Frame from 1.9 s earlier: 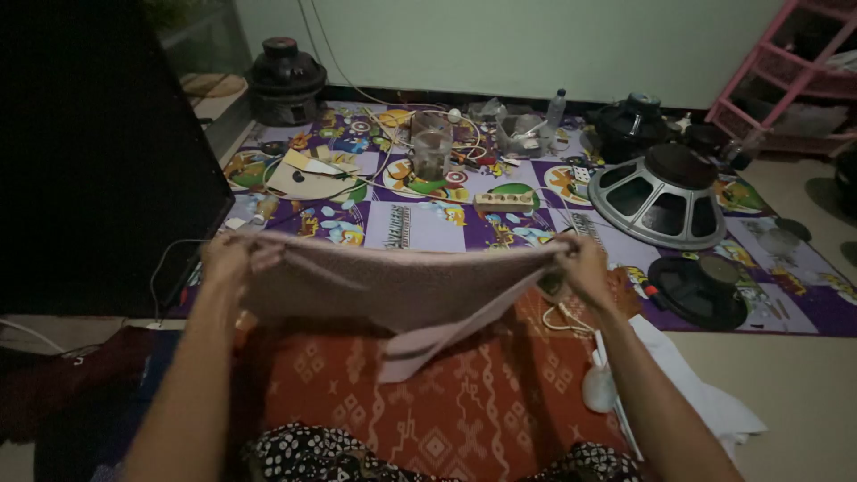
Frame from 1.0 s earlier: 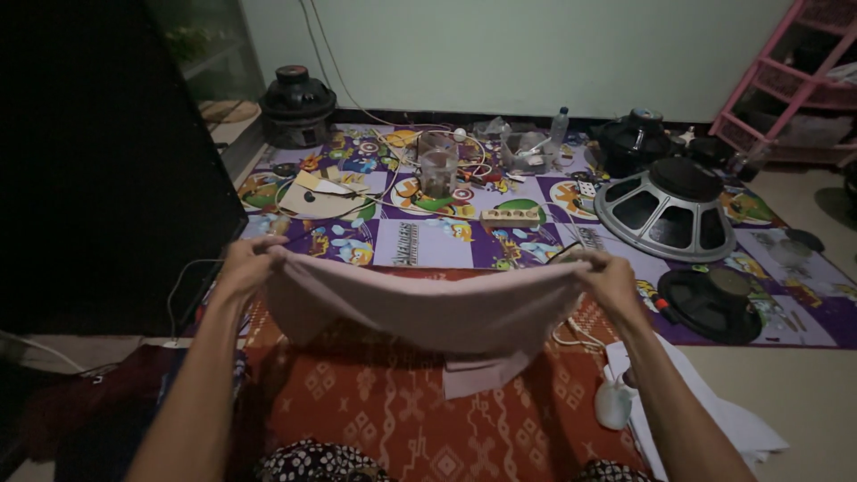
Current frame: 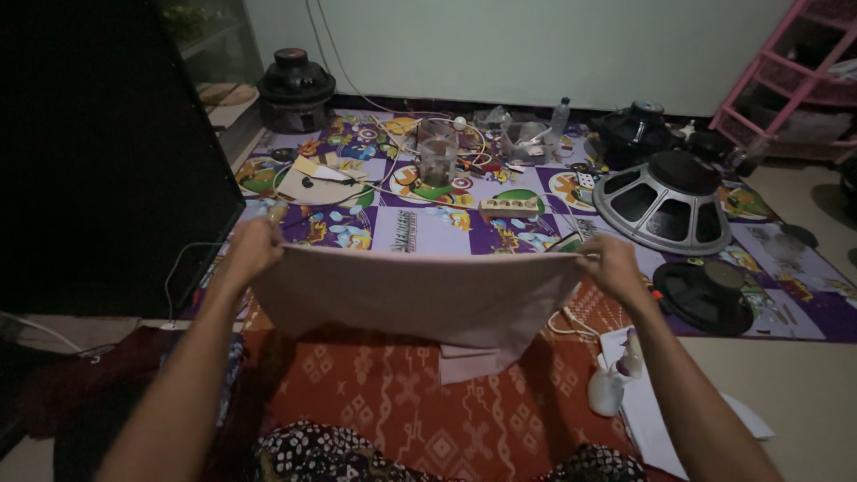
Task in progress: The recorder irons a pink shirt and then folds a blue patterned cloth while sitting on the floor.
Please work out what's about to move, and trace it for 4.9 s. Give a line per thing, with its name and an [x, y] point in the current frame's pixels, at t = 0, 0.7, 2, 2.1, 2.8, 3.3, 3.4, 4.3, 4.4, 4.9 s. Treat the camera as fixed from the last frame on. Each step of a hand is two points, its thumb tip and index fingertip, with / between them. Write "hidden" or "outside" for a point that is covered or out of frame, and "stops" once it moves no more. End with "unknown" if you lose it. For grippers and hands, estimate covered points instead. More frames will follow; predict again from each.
pink shirt: [422, 300] [424, 270] [437, 220] [433, 234] [423, 352] [422, 363] stops
left hand: [277, 252]/[282, 250] [266, 197]/[273, 184] [281, 195]/[280, 193] [283, 222]/[281, 218] [304, 397]/[300, 399] [305, 411]/[304, 417] [306, 416]/[304, 421] [357, 399]/[355, 398] [410, 387]/[405, 366] [402, 349]/[387, 323]
right hand: [576, 259]/[576, 254] [585, 226]/[583, 217] [602, 218]/[597, 216] [594, 239]/[589, 241] [556, 424]/[553, 419] [558, 433]/[558, 432] [558, 433]/[564, 434] [502, 402]/[507, 399] [456, 383]/[459, 361] [479, 361]/[485, 336]

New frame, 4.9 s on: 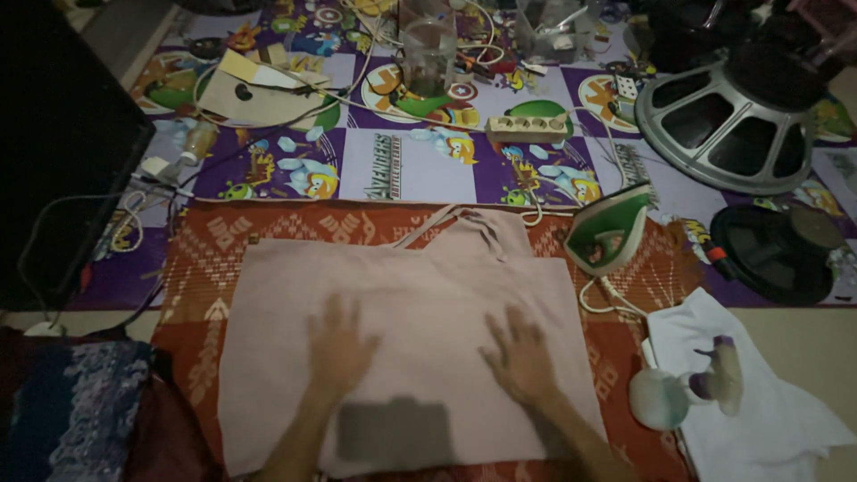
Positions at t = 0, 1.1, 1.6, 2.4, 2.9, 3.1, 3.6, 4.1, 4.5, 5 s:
green and white iron: [609, 232] [609, 232] [613, 217] [436, 381] [428, 366] [410, 343] [393, 317] [390, 280] [416, 318] [412, 296]
left hand: [379, 336]/[357, 299] [317, 271]/[283, 247] [374, 359]/[346, 320] [405, 410]/[346, 357] [400, 409]/[340, 332] [400, 412]/[342, 333] [397, 411]/[342, 333] [403, 406]/[342, 329] [398, 404]/[341, 327] [406, 406]/[348, 331]
right hand: [481, 349]/[489, 313] [569, 273]/[596, 262] [625, 221]/[639, 216] [424, 364]/[443, 354] [414, 345]/[436, 340] [395, 319]/[419, 315] [374, 291]/[398, 289] [372, 257]/[395, 263] [403, 288]/[424, 289] [397, 264]/[418, 269]

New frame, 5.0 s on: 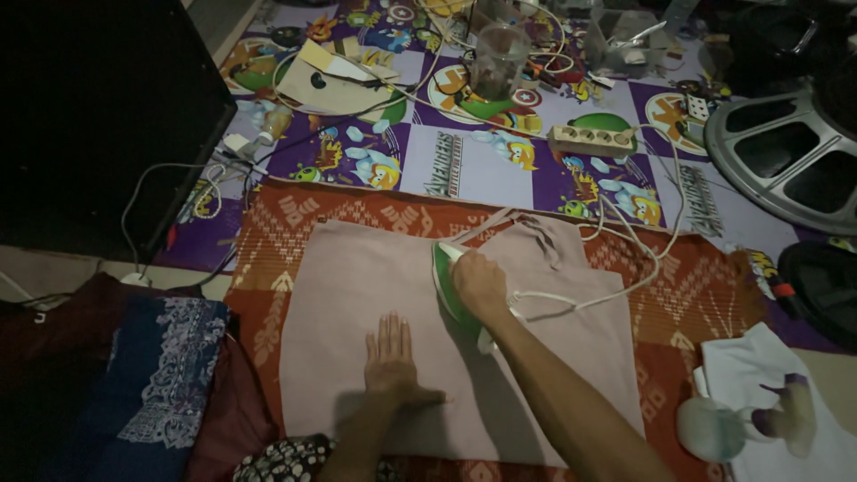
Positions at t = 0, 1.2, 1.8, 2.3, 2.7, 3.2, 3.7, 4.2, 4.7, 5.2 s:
green and white iron: [463, 295] [495, 351] [492, 299] [537, 366] [532, 312] [547, 351] [541, 325] [545, 324] [552, 358] [568, 309]
left hand: [450, 399]/[400, 320] [447, 401]/[401, 319] [451, 396]/[403, 318] [474, 358]/[441, 310] [482, 360]/[456, 314] [485, 356]/[455, 311] [484, 357]/[457, 309] [489, 359]/[459, 312] stops
right hand: [452, 263]/[471, 269] [488, 323]/[508, 330] [483, 264]/[501, 272] [530, 332]/[550, 344] [528, 278]/[544, 288] [540, 315]/[558, 325] [537, 290]/[551, 297] [542, 286]/[556, 296] [549, 319]/[564, 329] [567, 275]/[583, 288]

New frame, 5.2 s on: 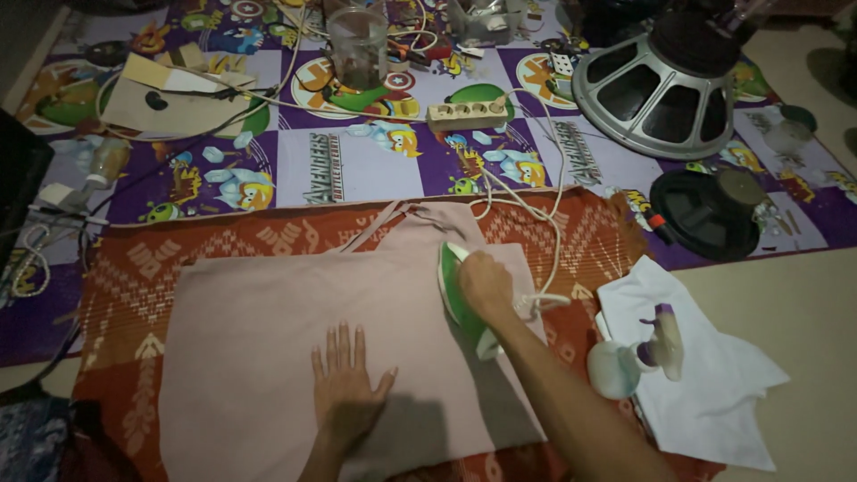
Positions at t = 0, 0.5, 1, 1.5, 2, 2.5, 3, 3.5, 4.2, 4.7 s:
green and white iron: [467, 297] [499, 353] [493, 305] [512, 342] [512, 286] [530, 323] [530, 298] [531, 283] [469, 317] [462, 312]
left hand: [394, 369]/[354, 327] [398, 372]/[357, 330] [444, 324]/[418, 283] [446, 326]/[419, 283] [447, 322]/[420, 280] [447, 326]/[421, 281] [446, 323]/[418, 280] [447, 324]/[419, 278] [437, 313]/[416, 278] [422, 313]/[404, 278]
right hand: [456, 265]/[475, 273] [485, 316]/[506, 327] [482, 270]/[499, 283] [504, 309]/[523, 320] [506, 252]/[518, 268] [525, 287]/[538, 298] [527, 262]/[537, 270] [522, 250]/[536, 264] [456, 284]/[477, 292] [446, 280]/[466, 283]

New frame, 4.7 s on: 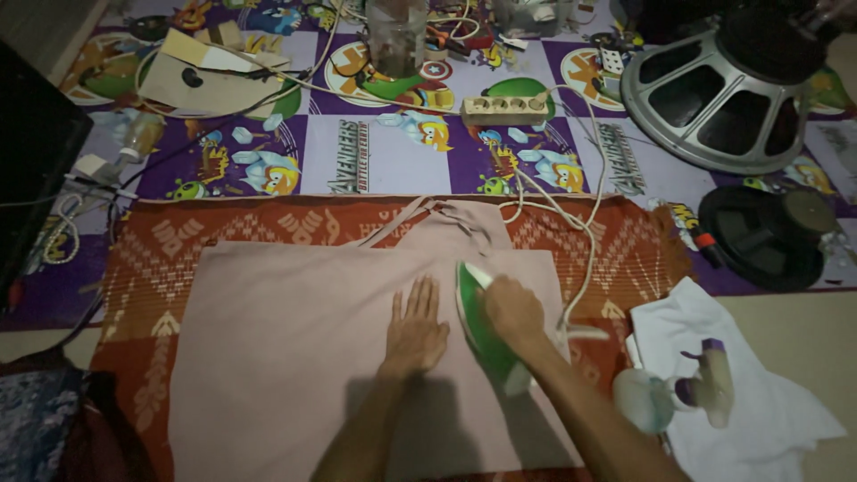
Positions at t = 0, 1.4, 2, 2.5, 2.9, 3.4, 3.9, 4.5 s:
green and white iron: [491, 325] [459, 296] [455, 325] [435, 293] [415, 356] [395, 302] [398, 356] [368, 306]
left hand: [449, 322]/[433, 281] [398, 255]/[408, 233] [391, 239]/[396, 247] [340, 331]/[325, 303] [289, 349]/[256, 316] [270, 292]/[238, 264] [318, 356]/[288, 309] [268, 245]/[271, 250]
right hand: [478, 290]/[499, 295] [444, 260]/[466, 270] [440, 295]/[465, 302] [418, 259]/[442, 265] [407, 318]/[426, 322] [386, 266]/[402, 271] [377, 323]/[404, 324] [346, 272]/[372, 274]

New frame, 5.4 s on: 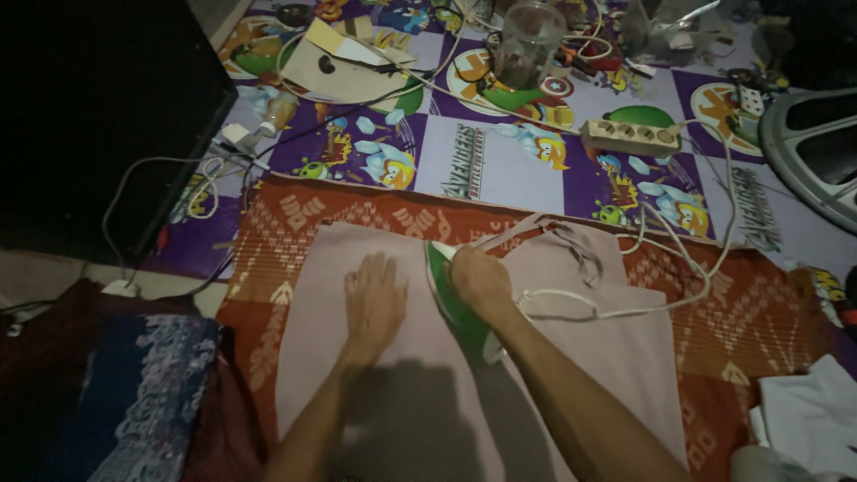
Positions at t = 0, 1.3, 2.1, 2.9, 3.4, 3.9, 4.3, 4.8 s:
green and white iron: [462, 300] [421, 310] [388, 292] [385, 267] [385, 271] [382, 291] [370, 306] [364, 327]
left hand: [404, 286]/[389, 261] [341, 319]/[309, 286] [314, 238]/[319, 237] [300, 268]/[302, 260] [304, 269]/[305, 254] [305, 270]/[306, 259] stops
right hand: [448, 264]/[466, 266] [399, 287]/[419, 290] [365, 274]/[388, 274] [358, 251]/[382, 245] [353, 259]/[381, 250] [352, 284]/[375, 276] [337, 311]/[358, 293] [330, 340]/[354, 323]

